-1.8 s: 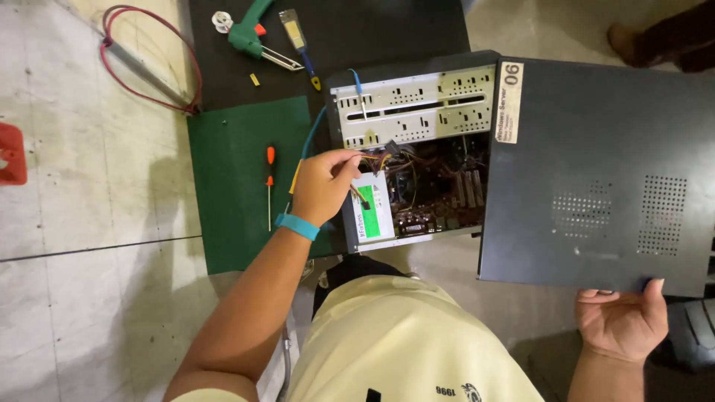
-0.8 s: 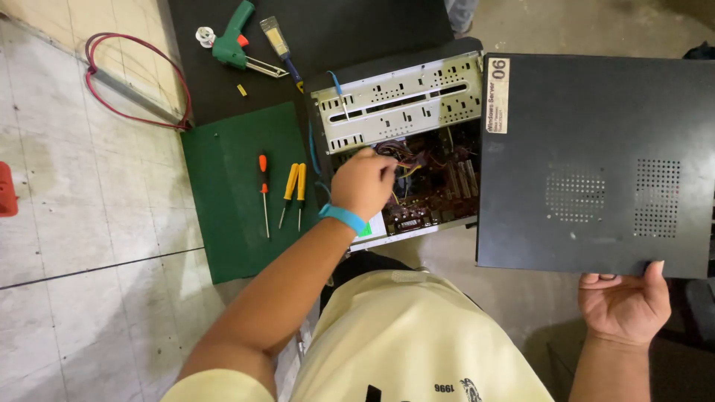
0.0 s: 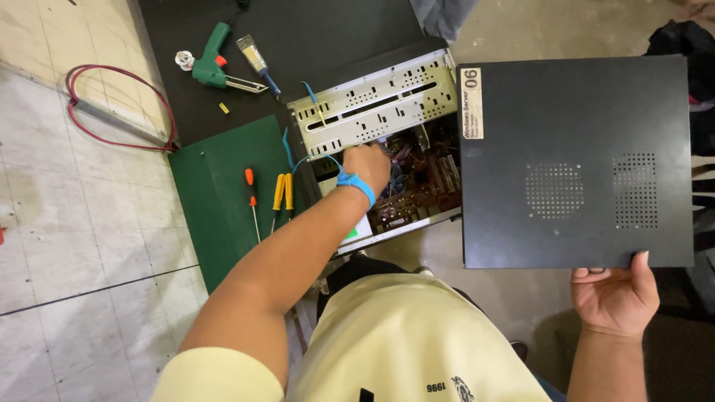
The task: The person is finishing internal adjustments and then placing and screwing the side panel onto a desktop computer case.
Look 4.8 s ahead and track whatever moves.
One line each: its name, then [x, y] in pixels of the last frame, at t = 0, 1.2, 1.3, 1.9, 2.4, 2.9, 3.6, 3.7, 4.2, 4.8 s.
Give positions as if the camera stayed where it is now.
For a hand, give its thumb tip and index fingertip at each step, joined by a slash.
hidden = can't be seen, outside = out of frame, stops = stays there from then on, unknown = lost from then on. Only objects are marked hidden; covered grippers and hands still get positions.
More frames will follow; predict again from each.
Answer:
black computer side panel: [575, 163] [430, 208] [427, 206] [480, 188] [474, 172] [453, 175] [467, 179] [468, 179] [466, 176] [465, 170]
blue grounding cord with alligator clip: [314, 98] [314, 98] [314, 98] [314, 93] [317, 90] [334, 91] [279, 64] [276, 60] [262, 74] [248, 86]
left hand: [372, 171]/[376, 172] [296, 208]/[304, 204] [295, 209]/[306, 205] [319, 106]/[319, 110] [317, 108]/[326, 115] [325, 109]/[331, 119] [343, 109]/[341, 99] [343, 106]/[337, 103] [327, 105]/[313, 110] [314, 92]/[312, 96]
right hand: [641, 253]/[622, 234] [508, 268]/[507, 286] [503, 264]/[502, 283] [546, 265]/[538, 266] [541, 245]/[530, 250] [526, 237]/[519, 243] [537, 247]/[530, 253] [537, 248]/[529, 252] [532, 244]/[523, 248] [532, 236]/[529, 238]

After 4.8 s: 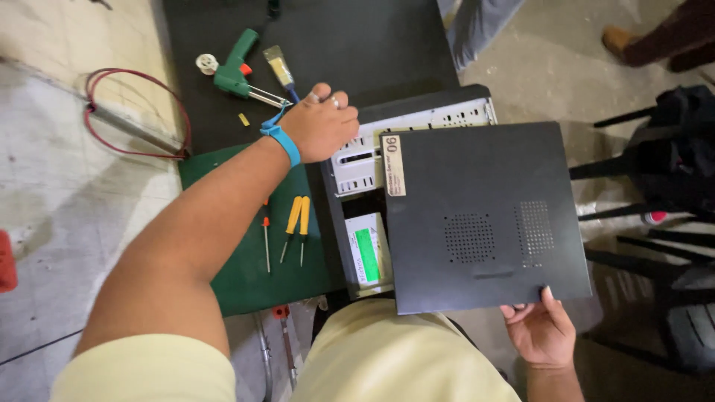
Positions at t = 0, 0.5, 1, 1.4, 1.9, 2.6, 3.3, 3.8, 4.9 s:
black computer side panel: [484, 217] [513, 208] [480, 207] [429, 226] [433, 230] [431, 223] [420, 198] [418, 200] [420, 179]
blue grounding cord with alligator clip: [279, 114] [228, 143] [209, 184] [238, 310] hidden hidden hidden hidden hidden
left hand: [346, 127]/[343, 130] [229, 147]/[232, 157] [211, 190]/[218, 190] [328, 245]/[335, 245] [352, 262]/[344, 257] [353, 264]/[339, 250] [345, 235]/[331, 217] [334, 152]/[317, 119] [319, 124]/[317, 115]
right hand: [545, 292]/[544, 297] [572, 291]/[552, 304] [546, 286]/[537, 289] [499, 286]/[498, 293] [498, 288]/[502, 301] [527, 271]/[521, 291] [515, 258]/[514, 273] [515, 245]/[501, 271] [521, 226]/[515, 223]

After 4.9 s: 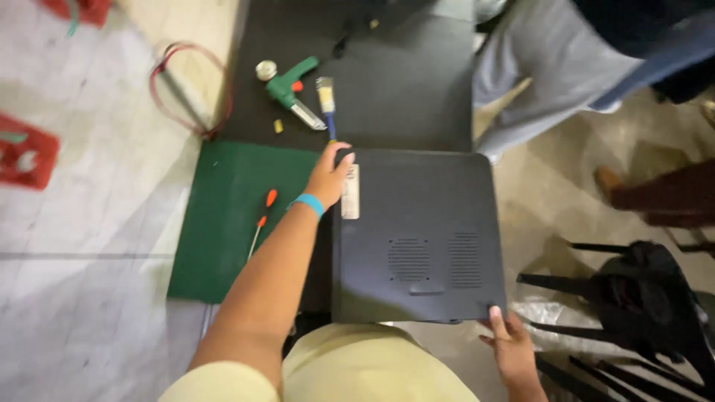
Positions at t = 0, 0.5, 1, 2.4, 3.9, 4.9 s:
orange and black screwdriver: [263, 219] [263, 219] [263, 219] [381, 249] [409, 341] [396, 332]
small metal screw: [216, 163] [216, 163] hidden [354, 225] [391, 346] [381, 336]
left hand: [349, 158]/[349, 150] [263, 169]/[264, 167] [220, 173]/[219, 173] [355, 228]/[355, 229] [364, 319]/[374, 297] [363, 320]/[373, 299]

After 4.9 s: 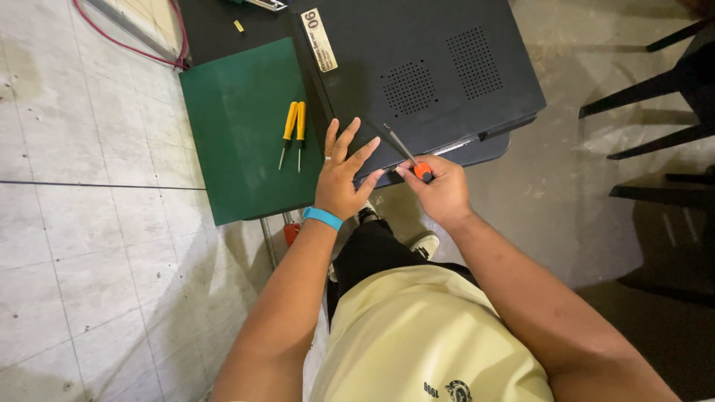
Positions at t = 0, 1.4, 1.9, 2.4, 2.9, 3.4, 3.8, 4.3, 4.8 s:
orange and black screwdriver: [417, 165] [418, 162] [417, 164] [426, 160] [419, 163] [416, 166] [421, 164] [420, 165] [432, 170]
small metal screw: [397, 169] [393, 169] hidden hidden hidden [401, 165] [403, 165] [406, 162] [410, 178]
left hand: [380, 167]/[379, 138] [383, 167]/[381, 139] [381, 166]/[380, 138] [382, 165]/[381, 137] [389, 167]/[389, 142] [395, 162]/[398, 160] [399, 159]/[396, 164] [402, 159]/[401, 161] [410, 175]/[402, 176]
right hand: [401, 172]/[404, 166] [401, 165]/[392, 172] [399, 168]/[395, 174] [399, 171]/[400, 173] [399, 168]/[403, 169] [402, 169]/[406, 166] [406, 172]/[410, 170] [408, 170]/[409, 165] [409, 182]/[410, 179]

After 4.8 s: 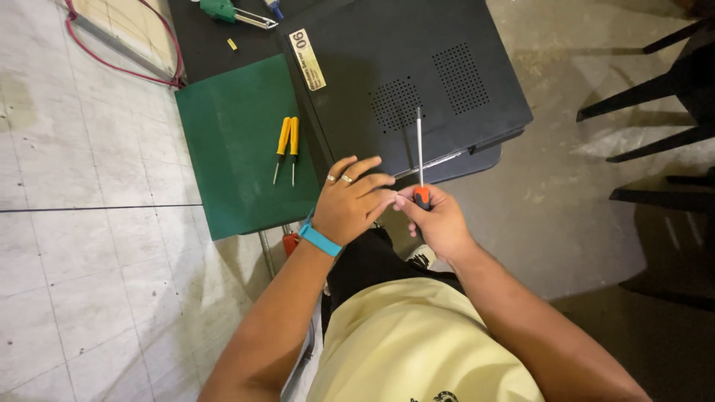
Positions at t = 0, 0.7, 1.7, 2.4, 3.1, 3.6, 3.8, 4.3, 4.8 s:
black computer side panel: [409, 76] [415, 73] [413, 83] [418, 67] [426, 67] [431, 73] [432, 74] [426, 76] [419, 78]
orange and black screwdriver: [421, 184] [418, 188] [406, 182] [411, 179] [424, 226] [433, 247] stops
small metal screw: [397, 197] [397, 190] [387, 181] [396, 183] [405, 169] [406, 183] [408, 183] [403, 181] [401, 177]
left hand: [397, 194]/[389, 194] [379, 179]/[394, 157] [381, 180]/[391, 162] [392, 180]/[390, 178] [393, 177]/[392, 177] [400, 176]/[398, 176] [399, 177]/[399, 175] [392, 180]/[394, 173] [390, 181]/[391, 172]
right hand: [397, 199]/[398, 196] [398, 197]/[403, 189] [392, 186]/[395, 182] [390, 191]/[393, 189] [418, 236]/[416, 228] [430, 264]/[431, 244] [432, 263]/[432, 242] [433, 263]/[431, 241] [436, 262]/[436, 240]

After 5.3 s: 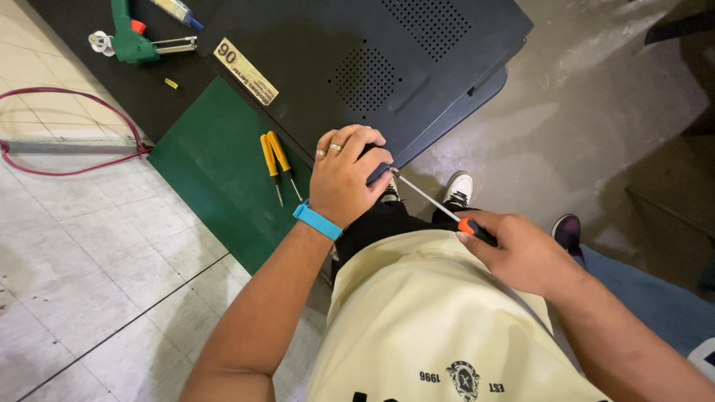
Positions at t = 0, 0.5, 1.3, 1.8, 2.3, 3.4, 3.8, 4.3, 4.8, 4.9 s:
black computer side panel: [369, 46] [367, 48] [369, 48] [369, 48] [366, 45] [354, 39] stops
orange and black screwdriver: [459, 220] [462, 217] [456, 221] [449, 223] [448, 221] [440, 234] stops
left hand: [388, 167]/[385, 161] [389, 165]/[387, 160] [387, 168]/[387, 159] [384, 169]/[384, 160] [383, 166]/[385, 158] [373, 166]/[376, 162] [372, 165]/[377, 161] [374, 166]/[377, 162] [371, 164]/[373, 164] [371, 162]/[368, 170]
right hand: [472, 241]/[459, 226] [470, 239]/[460, 215] [469, 237]/[465, 234] [462, 239]/[455, 238] [459, 227]/[455, 238] [450, 232]/[436, 257] [454, 244]/[442, 251] [456, 245]/[447, 246] [454, 244]/[447, 251] [449, 250]/[447, 253]

